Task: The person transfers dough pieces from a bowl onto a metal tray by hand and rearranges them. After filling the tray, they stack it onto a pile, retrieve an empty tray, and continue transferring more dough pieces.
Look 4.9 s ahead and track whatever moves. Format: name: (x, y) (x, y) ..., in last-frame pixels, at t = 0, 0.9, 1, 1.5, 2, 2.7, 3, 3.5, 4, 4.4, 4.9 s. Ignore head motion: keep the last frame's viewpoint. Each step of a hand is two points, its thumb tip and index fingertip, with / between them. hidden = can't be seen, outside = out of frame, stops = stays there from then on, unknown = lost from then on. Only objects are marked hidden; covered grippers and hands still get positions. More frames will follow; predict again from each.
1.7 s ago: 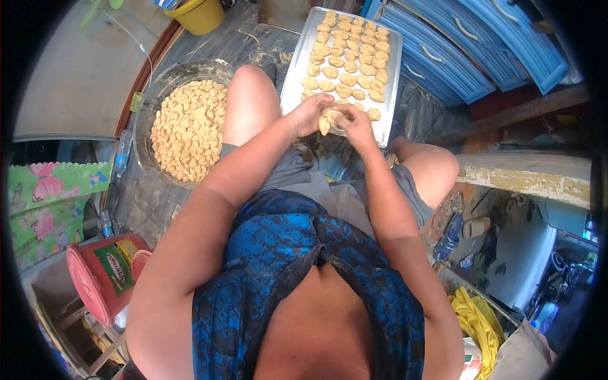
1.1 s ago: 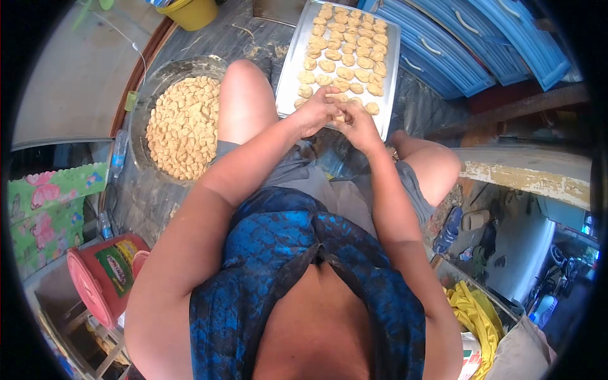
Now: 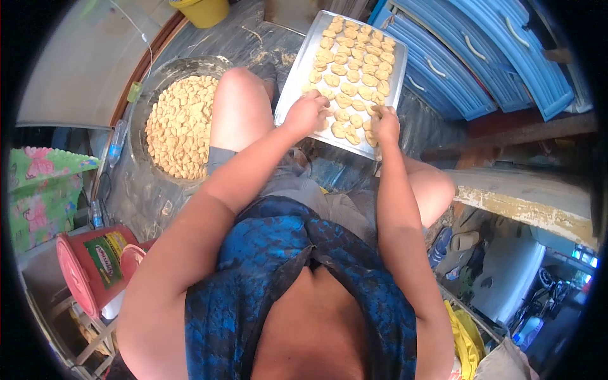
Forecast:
stained metal baking tray: (289, 12) (289, 12) (289, 12) (289, 12) (289, 12) (289, 12) (289, 12) (289, 12) (289, 12) (289, 12) outside
left hand: (325, 114)/(327, 108) (274, 41)/(272, 40) (279, 38)/(276, 38) (284, 42)/(284, 36) (283, 49)/(282, 48) (185, 70)/(178, 67) (330, 123)/(334, 117) (349, 145)/(352, 142) (335, 84)/(325, 62) (341, 65)/(333, 47) outside
right hand: (374, 116)/(374, 108) (294, 186)/(295, 188) (285, 192)/(286, 194) (278, 169)/(279, 170) (305, 172)/(307, 170) (367, 121)/(375, 108) (365, 130)/(377, 124) (374, 118)/(387, 109) (347, 91)/(362, 76) (350, 83)/(368, 66) (348, 58)/(351, 36)

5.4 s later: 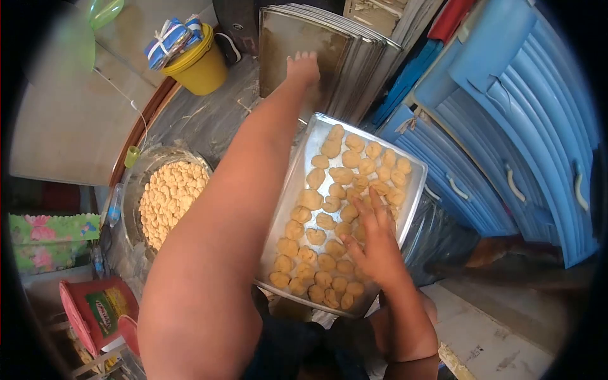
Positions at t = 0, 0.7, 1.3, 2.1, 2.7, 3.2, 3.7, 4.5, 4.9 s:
stained metal baking tray: (296, 57) (283, 57) (240, 97) (271, 224) (352, 223) (342, 222) (342, 219) (343, 223) (342, 225)
left hand: (311, 71)/(313, 58) (332, 35)/(329, 23) (199, 92)/(199, 87) (126, 298)/(153, 281) (275, 238)/(271, 239) (263, 263)/(262, 249) (273, 238)/(268, 227) (325, 207)/(314, 176) unknown
right hand: (346, 236)/(358, 199) (339, 234)/(351, 195) (355, 237)/(370, 203) (345, 324)/(350, 280) (411, 255)/(419, 245) (395, 243)/(409, 232) (393, 239)/(421, 234) (355, 220)/(365, 198) unknown

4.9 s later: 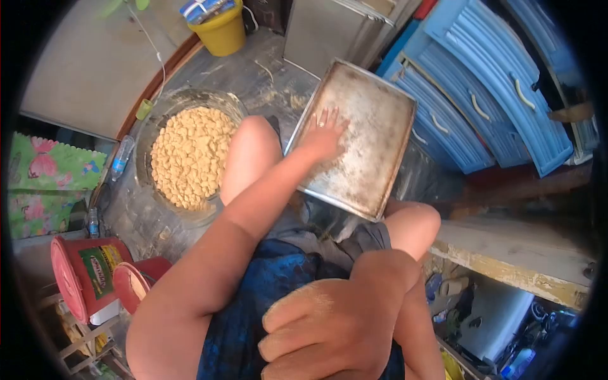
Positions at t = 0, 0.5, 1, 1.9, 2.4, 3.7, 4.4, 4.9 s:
stained metal baking tray: (355, 138) (355, 139) (360, 116) (360, 116) (360, 116) (355, 137) (354, 138) (426, 156)
right hand: outside outside (183, 153)/(184, 144) (223, 150)/(228, 146) (220, 152)/(224, 151) (375, 200)/(388, 192) (388, 189)/(390, 192) (464, 236)/(462, 224)

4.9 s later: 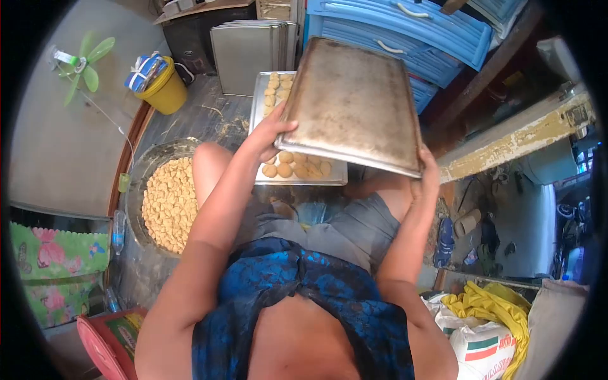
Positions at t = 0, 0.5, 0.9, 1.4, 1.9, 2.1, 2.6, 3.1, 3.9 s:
stained metal baking tray: (353, 104) (394, 114) (386, 111) (390, 106) hidden hidden hidden hidden hidden
shiny silver baking tray: (242, 57) (242, 57) (242, 57) (242, 57) (242, 54) (244, 59) (239, 59) (239, 61) (248, 104)
left hand: (298, 123)/(297, 106) (350, 99)/(348, 99) (269, 108)/(272, 110) (270, 109)/(269, 107) (282, 123)/(283, 119) (278, 118)/(279, 116) (273, 125)/(275, 119) (272, 117)/(275, 112) (186, 108)/(207, 95)
right hand: (423, 149)/(417, 141) (420, 126)/(420, 117) (407, 96)/(405, 98) (414, 81)/(416, 84) (269, 35)/(268, 27) (261, 36)/(268, 27) (261, 43)/(262, 27) (260, 42)/(265, 30) (327, 108)/(321, 105)

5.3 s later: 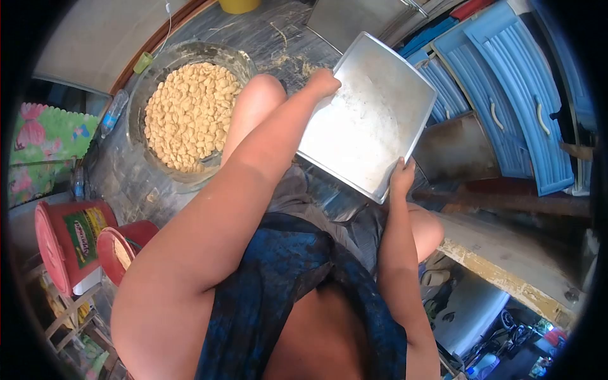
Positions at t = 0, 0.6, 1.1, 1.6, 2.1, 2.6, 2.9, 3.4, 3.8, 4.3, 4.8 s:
shiny silver baking tray: (366, 119) (366, 117) (364, 73) stops
handful of dough pieces: hidden hidden hidden hidden (229, 111) (236, 115) (241, 115) (232, 136) (238, 137) (241, 135) (237, 131)
left hand: (336, 84)/(332, 80) (359, 96)/(350, 70) (340, 58)/(333, 39) (212, 94)/(207, 92) (231, 118)/(224, 109) (236, 114)/(225, 112) (239, 109)/(228, 104) (212, 140)/(201, 147) (214, 139)/(219, 150) (222, 134)/(234, 137) (220, 125)/(235, 123)
right hand: (403, 159)/(410, 157) (411, 115)/(441, 112) (350, 63)/(378, 54) (222, 114)/(233, 102) (228, 109)/(240, 102) (235, 106)/(247, 102) (237, 104)/(248, 101) (234, 115)/(248, 113) (231, 118)/(244, 116) (227, 121)/(246, 113) (233, 135)/(235, 111)

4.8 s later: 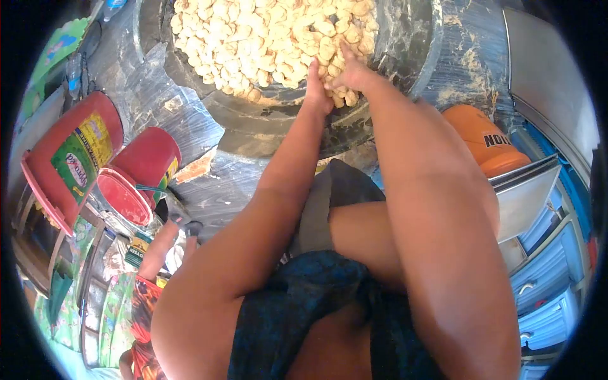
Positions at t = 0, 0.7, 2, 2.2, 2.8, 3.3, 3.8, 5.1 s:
handful of dough pieces: (335, 78) (300, 55) (483, 248) stops
dough piece: hidden hidden hidden (509, 190) (542, 182) (548, 187) stops
dough piece: hidden hidden hidden (511, 232) (552, 206) (551, 222) (545, 229) (545, 229)
left hand: (313, 59)/(335, 59) (275, 54)/(302, 41) (493, 225)/(511, 212) (503, 217)/(515, 205) (541, 208)/(548, 202) (517, 229)/(526, 223) (504, 215)/(506, 210) (514, 212)/(520, 207)
right hand: (328, 86)/(345, 43) (304, 81)/(288, 32) (497, 243)/(512, 238) (505, 217)/(517, 207) (546, 190)/(551, 182) (546, 205)/(552, 199) (530, 219)/(541, 213) (534, 213)/(543, 209)

